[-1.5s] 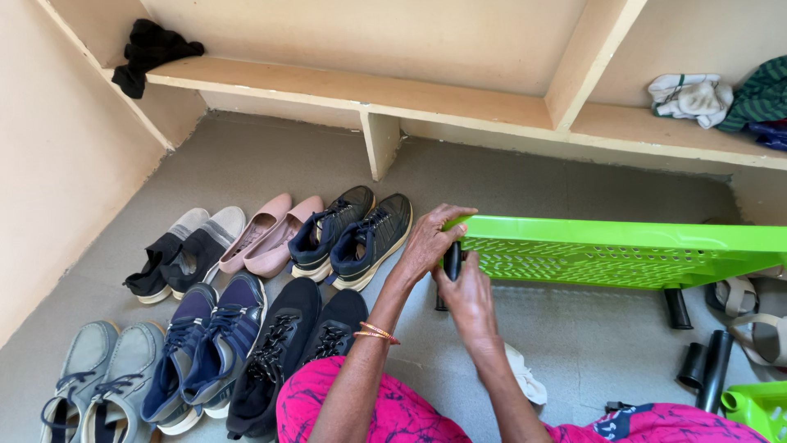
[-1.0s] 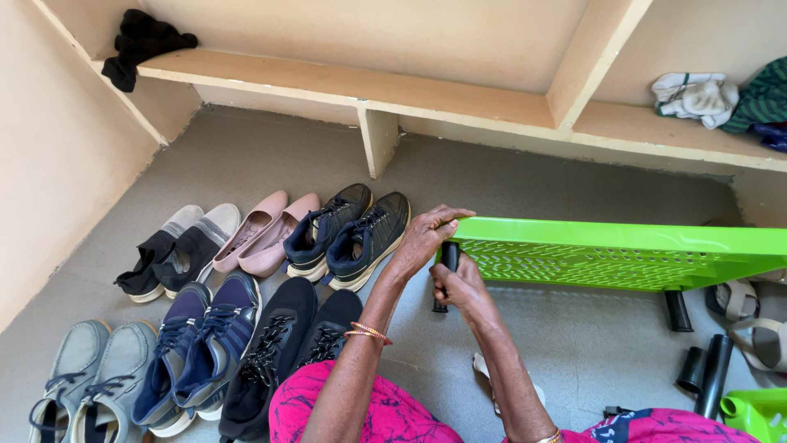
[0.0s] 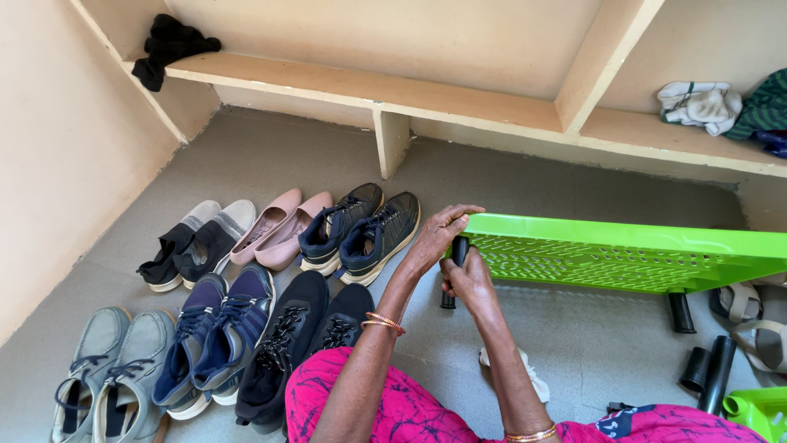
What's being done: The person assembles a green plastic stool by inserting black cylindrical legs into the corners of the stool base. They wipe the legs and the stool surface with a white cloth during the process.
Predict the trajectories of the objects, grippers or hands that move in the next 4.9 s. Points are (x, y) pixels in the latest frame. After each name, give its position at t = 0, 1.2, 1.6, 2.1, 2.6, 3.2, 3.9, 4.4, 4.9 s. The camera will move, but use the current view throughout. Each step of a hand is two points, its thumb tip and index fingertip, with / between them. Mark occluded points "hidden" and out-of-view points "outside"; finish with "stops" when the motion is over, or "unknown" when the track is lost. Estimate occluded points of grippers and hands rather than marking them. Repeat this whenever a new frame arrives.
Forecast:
right hand: (442, 258)/(451, 263) (445, 260)/(453, 264) (443, 260)/(449, 257) (444, 263)/(467, 254) (440, 261)/(446, 259) (441, 261)/(463, 257) (441, 256)/(448, 261) (444, 253)/(458, 254) (444, 261)/(447, 266)

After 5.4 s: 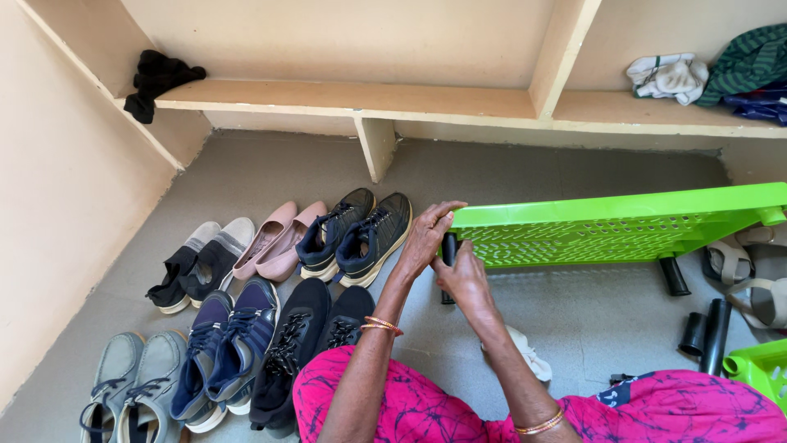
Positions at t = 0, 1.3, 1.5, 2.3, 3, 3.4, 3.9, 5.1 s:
green plastic stool base: (611, 226) (608, 224) (608, 224) (607, 225) (606, 223) (618, 239) (613, 239) (625, 246)
right hand: (436, 257)/(453, 258) (434, 253)/(448, 255) (432, 254)/(439, 259) (435, 257)/(455, 252) (429, 249)/(435, 254) (432, 251)/(452, 248) (426, 248)/(433, 257) (431, 245)/(450, 250)

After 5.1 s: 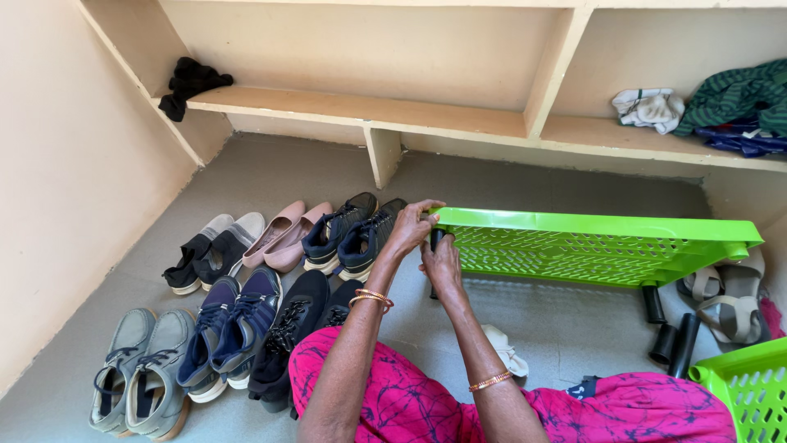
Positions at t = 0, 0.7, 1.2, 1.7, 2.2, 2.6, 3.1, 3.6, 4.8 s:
white cloth: (504, 352) (504, 352) (504, 352) (504, 352) (504, 352) (504, 352) (504, 352) (504, 352) (482, 337)
left hand: (437, 215)/(443, 202) (436, 215)/(441, 205) (435, 217)/(439, 205) (435, 214)/(440, 203) (434, 215)/(438, 204) (444, 220)/(446, 206) (443, 221)/(446, 205) (435, 221)/(440, 206) (461, 227)/(433, 190)
right hand: (420, 238)/(438, 245) (427, 238)/(430, 243) (420, 242)/(440, 245) (419, 243)/(426, 250) (421, 242)/(442, 242) (422, 247)/(442, 247) (420, 245)/(427, 249) (426, 248)/(424, 245) (486, 335)/(493, 319)

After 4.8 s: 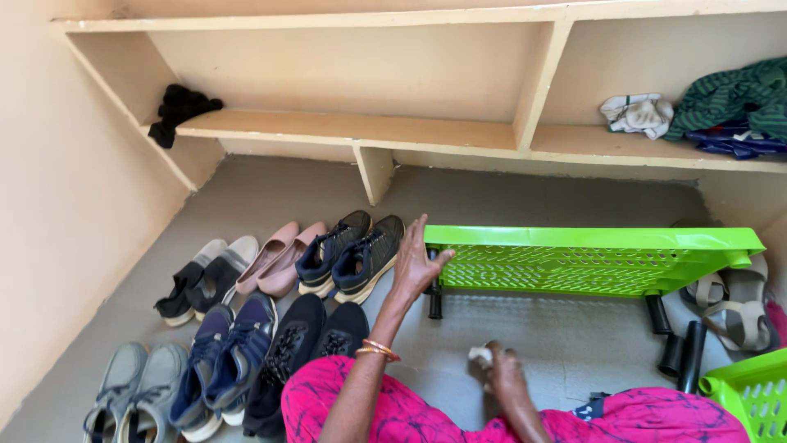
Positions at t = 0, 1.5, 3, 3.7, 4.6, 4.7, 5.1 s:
green plastic stool base: (583, 257) (569, 261) (520, 253) (523, 260) (520, 272) stops
black cylindrical leg: (433, 267) (420, 275) (391, 301) (403, 311) (407, 326) (407, 326) hidden
white cloth: (482, 361) (538, 228) (702, 279) (702, 299) (686, 323) (686, 323) (644, 294)
left hand: (453, 251)/(423, 214) (482, 265)/(474, 228) (451, 265)/(449, 258) (457, 289)/(457, 274) (408, 267)/(402, 273) (409, 266)/(408, 267) (399, 259)/(407, 271)
right hand: (486, 358)/(492, 341) (517, 236)/(530, 218) (711, 257)/(719, 252) (680, 289)/(700, 279) (671, 307)/(693, 300) (669, 306)/(699, 298) (647, 307)/(658, 292)

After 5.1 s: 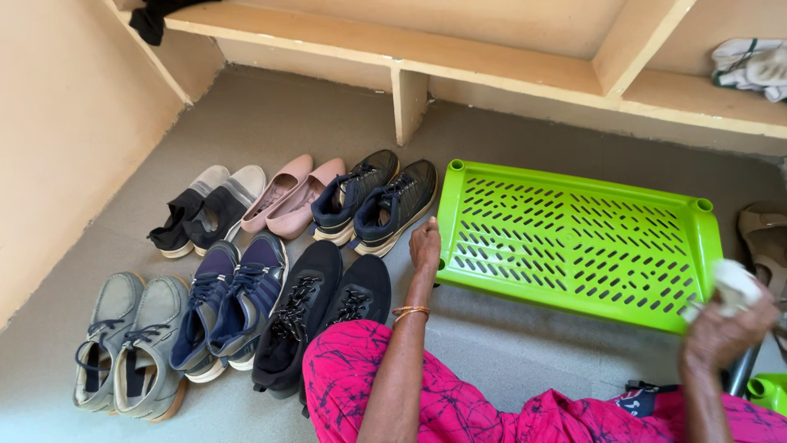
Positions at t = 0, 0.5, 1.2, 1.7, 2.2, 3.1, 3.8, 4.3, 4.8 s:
green plastic stool base: (572, 244) (569, 234) (564, 223) (572, 222) (572, 233) (573, 234) (572, 232) (564, 231) (566, 228)
white cloth: (728, 289) (463, 228) (512, 186) (483, 199) (544, 271) (520, 211) (544, 187) (643, 196) (698, 218)
left hand: (432, 217)/(438, 231) (406, 213)/(435, 225) (458, 221)/(436, 225) (447, 212)/(436, 226) (459, 227)/(437, 237) (528, 305)/(508, 233) (528, 301)/(509, 232) stops
right hand: (719, 301)/(739, 287) (446, 243)/(450, 223) (501, 185)/(508, 176) (466, 208)/(471, 194) (531, 282)/(530, 260) (506, 223)/(506, 207) (537, 197)/(529, 184) (638, 212)/(634, 189) (680, 228)/(688, 213)

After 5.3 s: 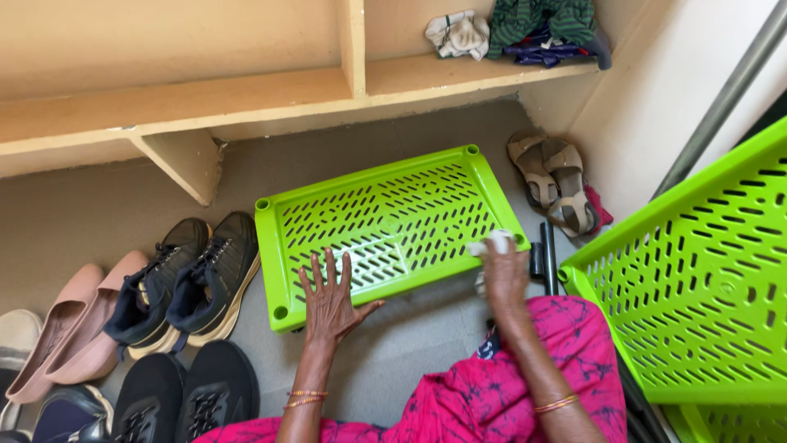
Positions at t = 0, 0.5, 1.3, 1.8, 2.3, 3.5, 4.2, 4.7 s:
white cloth: (492, 249) (431, 254) (401, 199) (290, 217) (294, 259) (440, 315) (444, 323) (466, 330)
left hand: (383, 305)/(342, 252) (313, 278)/(270, 263) (283, 271)/(254, 271) (262, 268)/(256, 269) (251, 271)/(267, 269) (274, 288)/(268, 291) (368, 302)/(376, 274) (339, 307)/(335, 288)
right hand: (485, 253)/(486, 240) (428, 261)/(428, 239) (395, 213)/(407, 191) (289, 229)/(289, 208) (297, 279)/(284, 259) (465, 333)/(442, 303) (451, 329)/(451, 309) (495, 252)/(480, 256)

